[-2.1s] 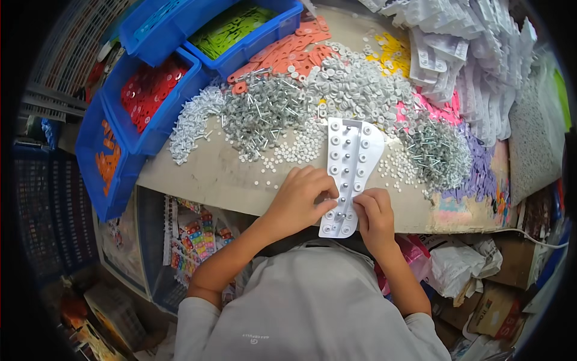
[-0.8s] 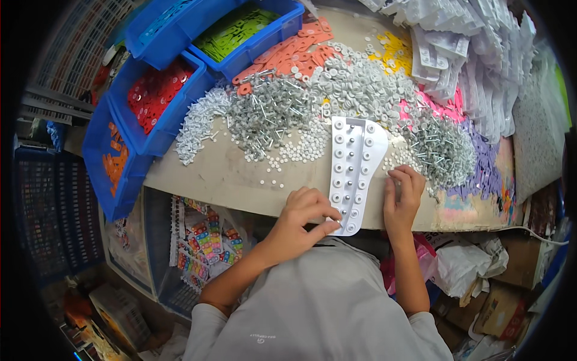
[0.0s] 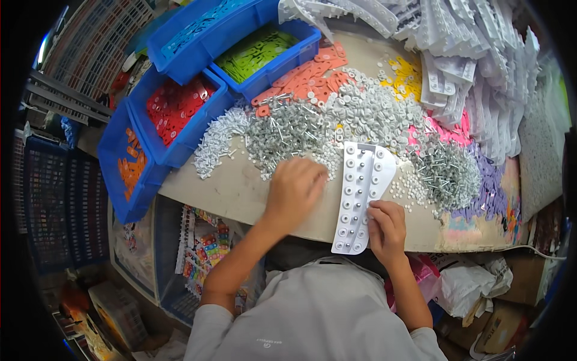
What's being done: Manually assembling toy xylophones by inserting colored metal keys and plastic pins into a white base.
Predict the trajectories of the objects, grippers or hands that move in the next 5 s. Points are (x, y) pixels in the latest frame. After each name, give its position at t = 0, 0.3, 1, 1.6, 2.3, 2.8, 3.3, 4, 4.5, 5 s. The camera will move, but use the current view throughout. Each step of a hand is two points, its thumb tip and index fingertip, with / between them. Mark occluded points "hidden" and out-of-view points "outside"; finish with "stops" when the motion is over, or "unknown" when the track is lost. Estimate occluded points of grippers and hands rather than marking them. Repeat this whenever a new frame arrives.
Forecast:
left hand: (325, 180)/(322, 174) (330, 138)/(329, 135) (340, 133)/(339, 129) (346, 197)/(347, 192) (341, 234)/(340, 228) (336, 171)/(332, 169) (339, 138)/(339, 134) (327, 232)/(329, 229) (328, 242)/(329, 238) (338, 242)/(339, 238)
right hand: (374, 219)/(372, 210) (397, 202)/(398, 196) (400, 153)/(402, 144) (403, 149)/(403, 145) (365, 240)/(365, 233) (360, 238)/(362, 229) (363, 235)/(361, 229) (404, 199)/(406, 195) (403, 156)/(404, 155) (363, 250)/(364, 246)

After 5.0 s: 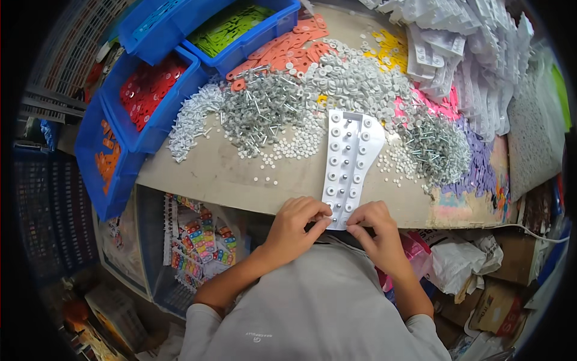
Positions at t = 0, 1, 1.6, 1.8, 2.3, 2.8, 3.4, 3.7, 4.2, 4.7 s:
orange xylophone key: hidden hidden hidden hidden (99, 145) (239, 142) (353, 122) (351, 123) stops
red xylophone key: hidden hidden hidden hidden (164, 81) (360, 127) (346, 137) stops
left hand: (325, 221)/(326, 217) (299, 181)/(295, 177) (138, 189)/(131, 184) (108, 144)/(108, 146) (99, 145)/(102, 150) (220, 152)/(218, 148) (346, 120)/(338, 116) (343, 118)/(341, 97) (156, 5)/outside (176, 23)/(172, 29)
right hand: (352, 229)/(353, 224) (342, 134)/(339, 130) (165, 113)/(160, 104) (161, 108)/(159, 99) (181, 84)/(176, 79) (375, 130)/(379, 129) (350, 136)/(369, 113) (349, 136)/(370, 109) (321, 106)/(326, 90) (256, 33)/(255, 26)

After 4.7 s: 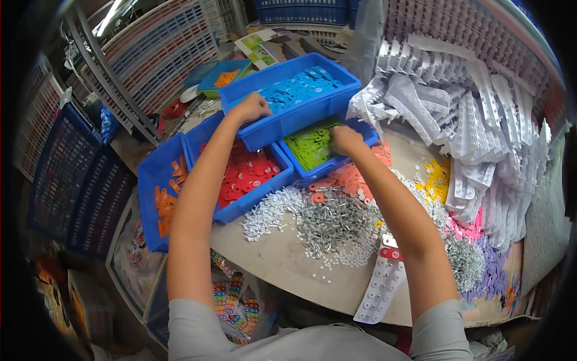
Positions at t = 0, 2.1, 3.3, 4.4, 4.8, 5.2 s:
salmon xylophone key: hidden hidden hidden (393, 258) (383, 279) (363, 280)
yellow xylophone key: hidden hidden hidden hidden (442, 207) (427, 281)
left hand: (267, 111)/(262, 115) (375, 260)/(373, 254) (346, 187)/(339, 182) (377, 260)/(381, 253) (372, 288)/(377, 277) (356, 280)/(355, 277)
right hand: (331, 145)/(332, 137) (383, 275)/(395, 265) (419, 230)/(422, 222) (426, 187)/(428, 183) (443, 202)/(444, 198) (433, 281)/(433, 282)

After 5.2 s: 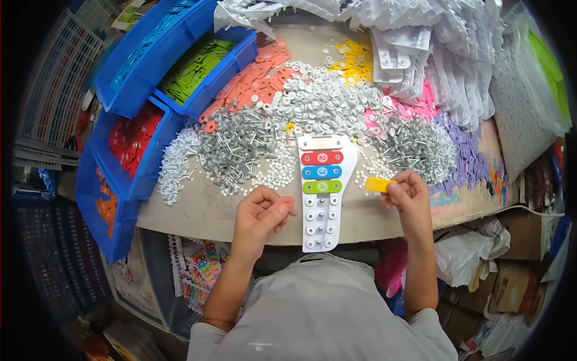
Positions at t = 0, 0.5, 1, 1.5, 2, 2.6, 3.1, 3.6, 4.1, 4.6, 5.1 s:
salmon xylophone key: (286, 207) (313, 211) (324, 199) stops
yellow xylophone key: (380, 185) (372, 204) (344, 218) (320, 219) (322, 216) stops
pink xylophone key: hidden hidden hidden hidden hidden hidden (443, 113) (336, 248) (320, 234) (325, 228) (324, 228)
left hand: (286, 205)/(285, 202) (300, 208)/(304, 203) (319, 199)/(315, 196) (321, 201)/(313, 194) (311, 215)/(296, 199) (321, 252)/(307, 223) (322, 253)/(310, 222) (331, 237)/(337, 248) (309, 224)/(300, 222) (310, 225)/(299, 221) (305, 227)/(297, 219)
right hand: (391, 181)/(393, 181) (378, 215)/(381, 212) (358, 215)/(360, 217) (336, 215)/(339, 215) (335, 212)/(346, 212) (424, 115)/(423, 110) (446, 112)/(447, 112) (357, 238)/(352, 244) (336, 235)/(337, 229) (338, 222)/(346, 221) (451, 193)/(455, 188)

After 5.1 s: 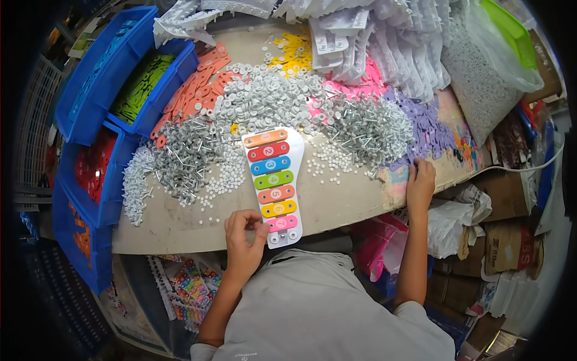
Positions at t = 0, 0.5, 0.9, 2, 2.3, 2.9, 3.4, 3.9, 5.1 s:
purple xylophone key: hidden (308, 226) (284, 260) (287, 237) stops
left hand: (266, 226)/(257, 219) (260, 229)/(250, 218) (290, 261)/(281, 257) (281, 234)/(265, 225) (182, 202)/(180, 201) (158, 197)/(158, 196) (223, 218)/(221, 214) (230, 209)/(232, 206) (254, 133)/(255, 135)
right hand: (414, 165)/(418, 160) (326, 223)/(322, 217) (292, 252)/(290, 243) (304, 221)/(314, 221) (325, 205)/(329, 215) (395, 174)/(395, 175) (408, 165)/(409, 164) (419, 156)/(419, 153) (288, 129)/(295, 126)

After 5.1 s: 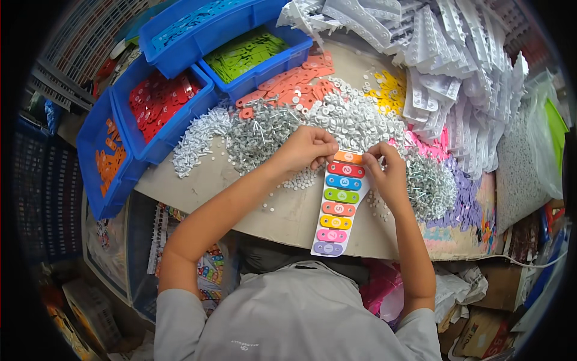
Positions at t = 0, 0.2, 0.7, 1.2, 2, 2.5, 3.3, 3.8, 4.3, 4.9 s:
left hand: (337, 147)/(336, 150) (338, 149)/(334, 151) (346, 153)/(333, 157) (321, 151)/(312, 148) (209, 152)/(207, 147) (314, 165)/(318, 166) (335, 166)/(330, 158) (347, 166)/(334, 164) (338, 169)/(327, 164) (213, 160)/(213, 157)
right hand: (365, 157)/(371, 157) (365, 154)/(372, 159) (363, 158)/(369, 169) (394, 160)/(397, 165) (448, 206)/(448, 208) (387, 186)/(388, 188) (366, 173)/(372, 172) (361, 168)/(368, 162) (371, 171)/(374, 165) (449, 214)/(450, 211)

